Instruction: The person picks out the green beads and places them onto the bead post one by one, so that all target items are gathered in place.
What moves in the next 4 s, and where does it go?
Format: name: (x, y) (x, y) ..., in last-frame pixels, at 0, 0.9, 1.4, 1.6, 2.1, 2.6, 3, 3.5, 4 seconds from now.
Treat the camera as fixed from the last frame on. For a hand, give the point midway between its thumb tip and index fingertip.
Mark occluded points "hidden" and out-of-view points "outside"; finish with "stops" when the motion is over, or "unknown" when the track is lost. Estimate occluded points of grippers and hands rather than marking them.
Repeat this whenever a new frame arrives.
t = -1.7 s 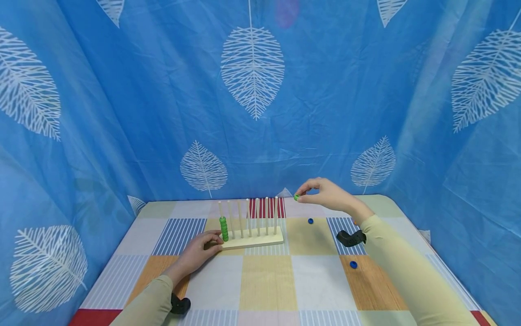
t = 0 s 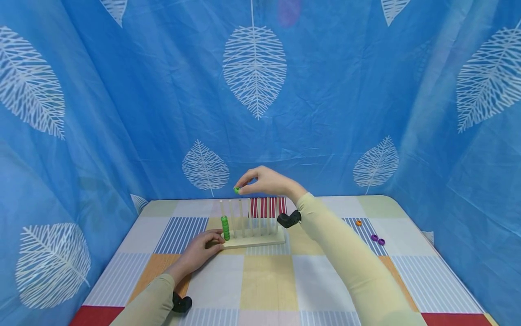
small green bead: (237, 190) (224, 195) (221, 199) (220, 199) (220, 200) (220, 201) (220, 201) (221, 202) (224, 215)
right hand: (239, 192) (226, 196) (223, 199) (223, 199) (222, 200) (222, 201) (222, 202) (223, 203) (225, 200)

